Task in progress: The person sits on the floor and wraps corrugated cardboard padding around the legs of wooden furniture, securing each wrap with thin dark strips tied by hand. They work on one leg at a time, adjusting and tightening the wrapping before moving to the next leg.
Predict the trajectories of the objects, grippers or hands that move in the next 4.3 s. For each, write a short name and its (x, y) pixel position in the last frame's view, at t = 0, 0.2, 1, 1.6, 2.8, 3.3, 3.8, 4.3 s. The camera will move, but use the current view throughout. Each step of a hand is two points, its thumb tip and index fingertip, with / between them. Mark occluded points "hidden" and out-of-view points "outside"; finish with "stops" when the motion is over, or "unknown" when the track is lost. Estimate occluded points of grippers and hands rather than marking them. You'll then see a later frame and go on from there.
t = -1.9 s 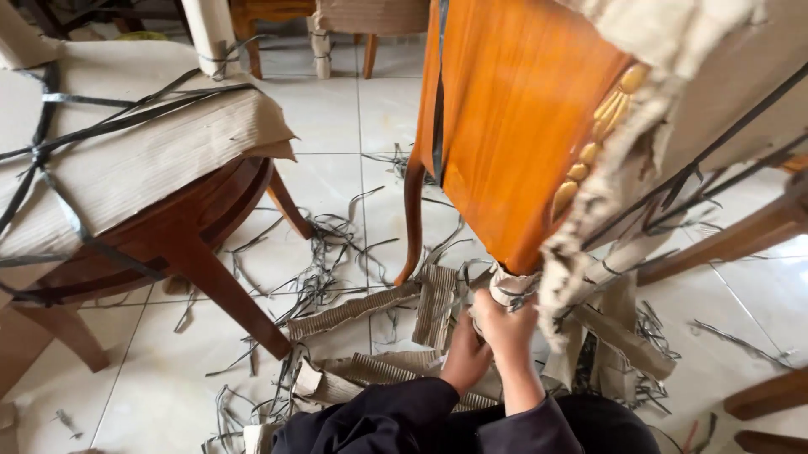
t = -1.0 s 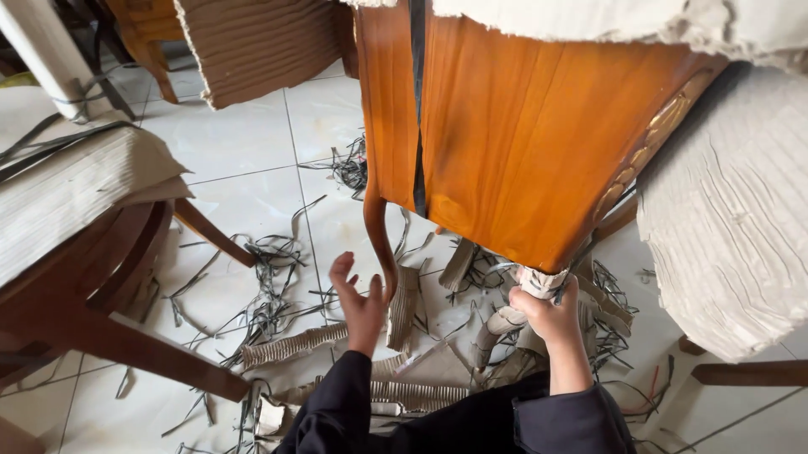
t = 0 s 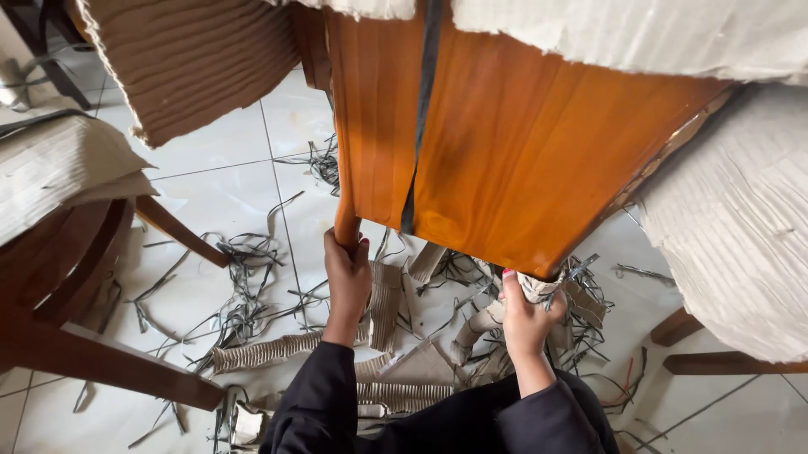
orange wooden cabinet partly wrapped in cardboard: (492, 132) (471, 131) (457, 137) (479, 145) stops
long corrugated cardboard piece: (278, 351) (278, 351) (278, 351) (278, 351) (319, 387) (317, 329) (321, 304) (350, 292)
thin dark tying strip: hidden hidden hidden hidden (411, 367) (385, 327) (390, 298) (553, 288)
left hand: (363, 243)/(350, 229) (359, 253)/(341, 238) (370, 274)/(345, 262) (335, 368)/(318, 360) (343, 398)/(345, 369) (321, 327)/(320, 300) (347, 303)/(324, 268) (373, 282)/(344, 258)
right hand: (509, 271)/(517, 278) (511, 266)/(519, 273) (516, 269)/(530, 269) (513, 311)/(524, 304) (386, 368)/(386, 356) (354, 329)/(367, 311) (369, 294)/(373, 286) (540, 291)/(564, 282)

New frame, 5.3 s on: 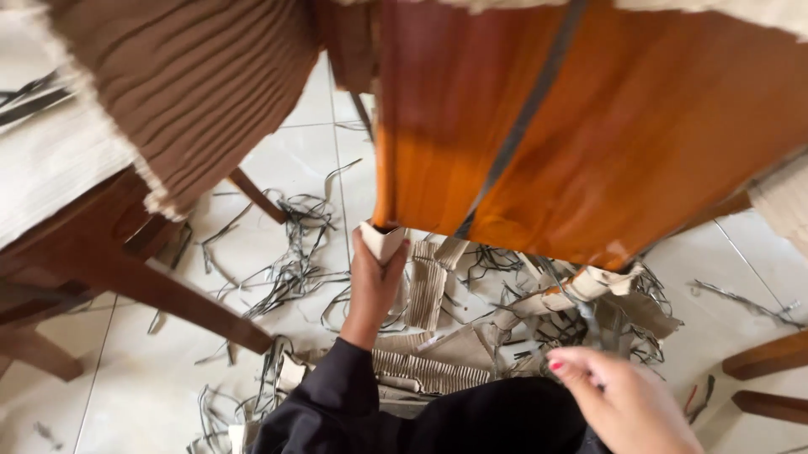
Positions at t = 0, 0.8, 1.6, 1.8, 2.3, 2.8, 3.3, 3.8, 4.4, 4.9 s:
long corrugated cardboard piece: (398, 265) (371, 271) (366, 276) (367, 275) (359, 279) (378, 244) (349, 284) stops
thin dark tying strip: hidden hidden (388, 246) (331, 215) (333, 256) (400, 260) (393, 259) (371, 265) (361, 254) (369, 249)
left hand: (406, 248)/(385, 225) (345, 245)/(372, 214) (350, 226)/(366, 195) (356, 226)/(358, 201) (342, 252)/(342, 258) (357, 252)/(367, 256) (373, 269)/(378, 249) (369, 260)/(371, 258) (359, 271)/(339, 246) (367, 262)/(379, 264)
right hand: (554, 365)/(551, 355) (423, 277)/(412, 268) (351, 252)/(370, 241) (351, 241)/(376, 265) (364, 239)/(377, 248) (396, 241)/(390, 240) (389, 283)/(378, 264) (370, 270)/(371, 259) (370, 255)/(368, 260) (368, 259)/(366, 266)

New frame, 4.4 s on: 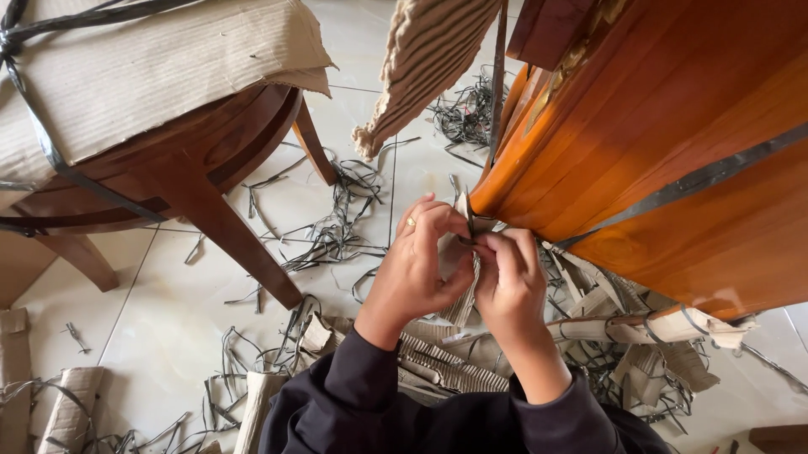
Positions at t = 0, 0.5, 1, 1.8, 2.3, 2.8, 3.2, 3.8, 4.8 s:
thin dark tying strip: (472, 237) (476, 233) (475, 255) (474, 240) (457, 247) (491, 252) (490, 246) (489, 238) (493, 253)
left hand: (466, 253)/(461, 224) (467, 246)/(473, 250) (467, 275)/(469, 269) (415, 202)/(413, 204) (444, 243)/(438, 226) (482, 241)/(489, 246) (484, 238)/(487, 234) (471, 240)/(490, 233) (477, 267)/(494, 208)
right hand: (478, 239)/(473, 244) (482, 244)/(472, 249) (479, 257)/(475, 249) (514, 215)/(503, 227) (491, 232)/(484, 217) (506, 232)/(493, 250) (494, 255)/(491, 253) (496, 250)/(496, 237) (484, 262)/(488, 245)

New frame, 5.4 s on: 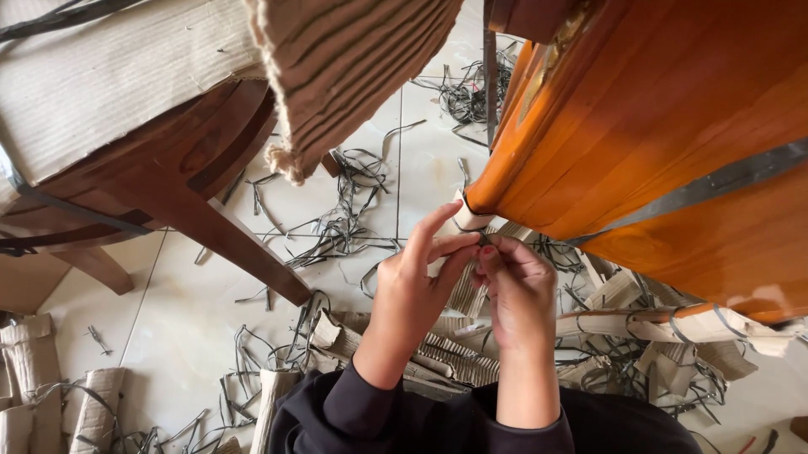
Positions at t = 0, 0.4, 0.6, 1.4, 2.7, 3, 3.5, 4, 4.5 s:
long corrugated cardboard piece: (465, 259) (465, 259) (465, 259) (465, 259) (474, 253) (461, 242) (453, 245) stops
thin dark tying strip: hidden hidden hidden hidden (509, 270) (485, 257) (426, 232) (425, 243) (454, 274)
left hand: (468, 249)/(459, 201) (469, 237)/(461, 219) (461, 234)/(455, 231) (396, 256)/(417, 273) (480, 271)/(454, 236) (476, 265)/(451, 230) (439, 271)/(456, 223) (399, 231)/(415, 238) (445, 271)/(458, 267)
right hand: (484, 250)/(483, 244) (482, 247)/(484, 244) (490, 245)/(490, 245) (513, 290)/(512, 282) (508, 277)/(514, 274) (461, 261)/(468, 241) (433, 254)/(442, 244) (434, 249)/(456, 242) (449, 234)/(463, 229)

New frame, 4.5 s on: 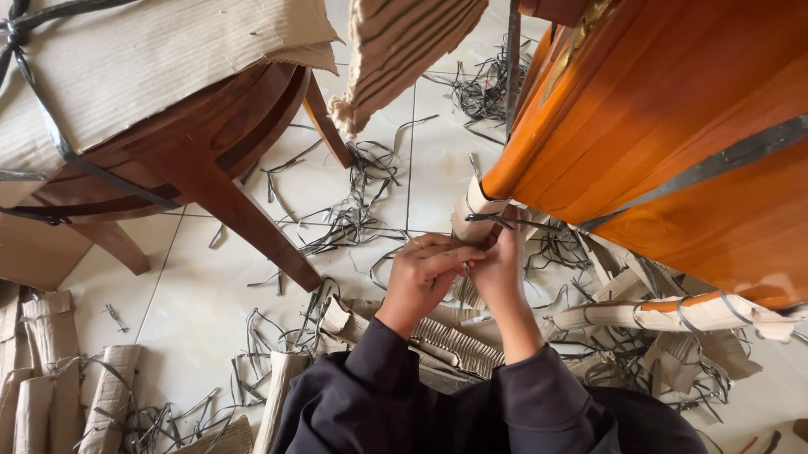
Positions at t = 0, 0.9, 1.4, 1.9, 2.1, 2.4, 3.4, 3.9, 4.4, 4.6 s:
thin dark tying strip: (472, 259) (496, 251) (484, 247) (487, 249) (493, 243) (474, 251) (467, 240) (476, 249) (472, 252) (465, 247)
left hand: (464, 255)/(477, 252) (483, 256)/(490, 244) (476, 247)/(481, 251) (475, 258)/(480, 260) (476, 258)/(484, 263) (442, 235)/(453, 245) (413, 204)/(428, 222) (458, 245)/(454, 242) (464, 250)/(465, 248) (465, 249)/(463, 250)
right hand: (468, 221)/(481, 216) (474, 277)/(466, 277) (485, 255)/(483, 247) (482, 258)/(486, 254) (488, 252)/(488, 255) (498, 245)/(476, 260) (496, 246)/(499, 259) (491, 280)/(492, 287) (460, 274)/(454, 275) (464, 258)/(463, 248)

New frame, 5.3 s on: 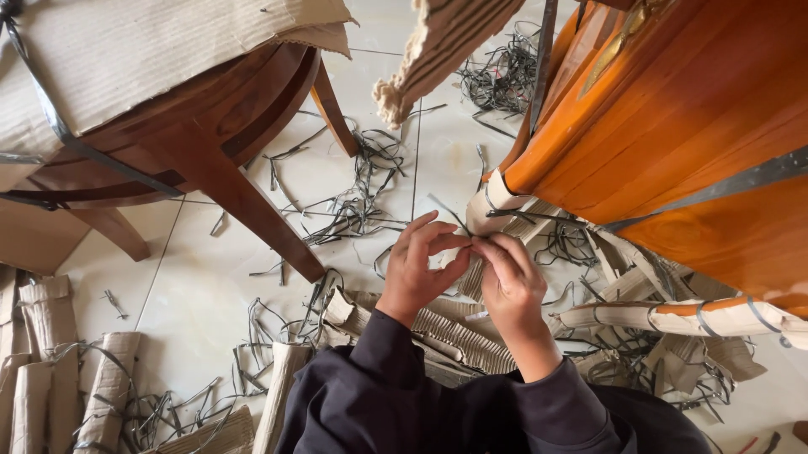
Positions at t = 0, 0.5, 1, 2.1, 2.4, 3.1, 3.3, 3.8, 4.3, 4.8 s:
thin dark tying strip: hidden hidden hidden hidden (398, 288) (431, 265) (462, 284) (439, 232) (453, 257) (467, 282)
left hand: (464, 246)/(447, 228) (465, 249)/(446, 213) (450, 234)/(418, 215) (396, 236)/(414, 248) (391, 224)/(410, 226) (412, 238)/(424, 238) (414, 246)/(423, 246) (447, 240)/(461, 221) (439, 275)/(439, 274) (463, 282)/(477, 271)
right hand: (482, 242)/(470, 244) (477, 243)/(473, 248) (495, 253)/(489, 256) (424, 305)/(419, 294) (397, 295)/(398, 287) (462, 301)/(466, 309) (509, 294)/(513, 299) (494, 240)/(493, 234) (485, 268)/(482, 265) (472, 289)/(468, 289)

